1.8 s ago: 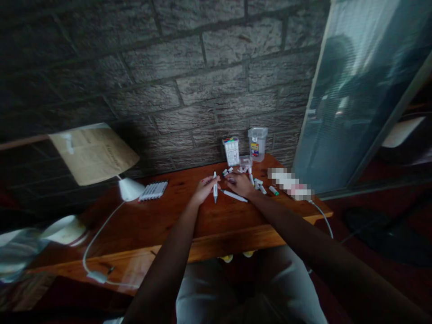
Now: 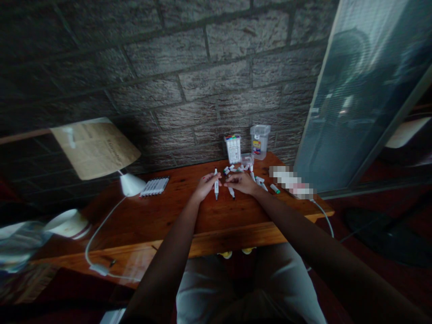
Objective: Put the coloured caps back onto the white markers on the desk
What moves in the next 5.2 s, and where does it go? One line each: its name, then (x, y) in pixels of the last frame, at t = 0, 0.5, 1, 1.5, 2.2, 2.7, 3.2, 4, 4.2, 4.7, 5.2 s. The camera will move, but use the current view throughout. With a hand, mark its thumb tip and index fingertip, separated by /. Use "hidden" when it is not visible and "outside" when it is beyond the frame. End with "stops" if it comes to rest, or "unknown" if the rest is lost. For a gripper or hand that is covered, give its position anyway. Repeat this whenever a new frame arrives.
right hand: (224, 185)/(226, 186) (225, 184)/(224, 184) (225, 184)/(225, 185) (225, 185)/(225, 185) (228, 182)/(227, 184) (233, 173)/(231, 175) (234, 178)/(233, 176) (235, 178)/(231, 174) (233, 176)/(231, 176) (227, 180)/(232, 186) (227, 180)/(233, 186)

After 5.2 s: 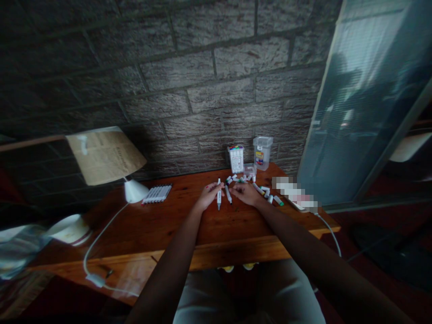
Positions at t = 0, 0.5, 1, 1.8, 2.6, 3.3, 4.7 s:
right hand: (230, 189)/(235, 196) (238, 186)/(236, 185) (239, 189)/(235, 185) unknown

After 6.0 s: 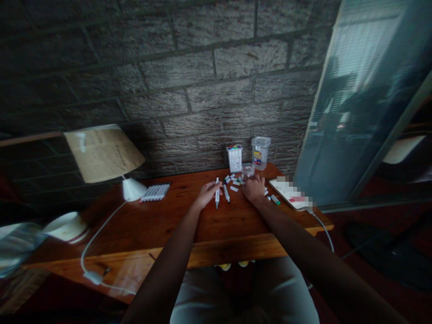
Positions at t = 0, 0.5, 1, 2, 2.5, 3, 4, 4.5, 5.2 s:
right hand: (245, 183)/(244, 181) (239, 183)/(235, 178) (237, 183)/(234, 177) (234, 190)/(229, 186) (235, 190)/(230, 183) (234, 190)/(230, 185) (251, 191)/(252, 188) (242, 184)/(241, 184) (243, 187)/(239, 181)

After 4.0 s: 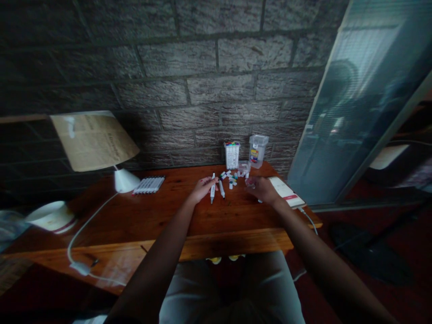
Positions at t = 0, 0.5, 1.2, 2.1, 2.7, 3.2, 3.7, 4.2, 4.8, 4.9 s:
right hand: (246, 188)/(247, 185) (237, 181)/(236, 180) (238, 184)/(235, 178) (235, 188)/(232, 181) (231, 184)/(229, 183) (234, 185)/(230, 184) (232, 186)/(230, 186) stops

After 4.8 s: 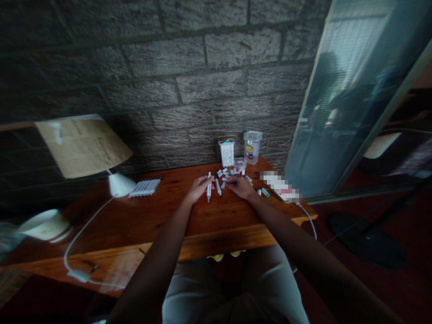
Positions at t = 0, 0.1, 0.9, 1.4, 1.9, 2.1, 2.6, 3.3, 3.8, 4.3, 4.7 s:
right hand: (227, 185)/(226, 184) (227, 184)/(226, 184) (227, 185)/(226, 186) (230, 181)/(228, 182) (227, 181)/(225, 184) (230, 179)/(230, 185) (230, 181)/(230, 181) (232, 182)/(231, 180) (237, 173)/(235, 171) (217, 163)/(217, 161) (220, 169)/(221, 167)

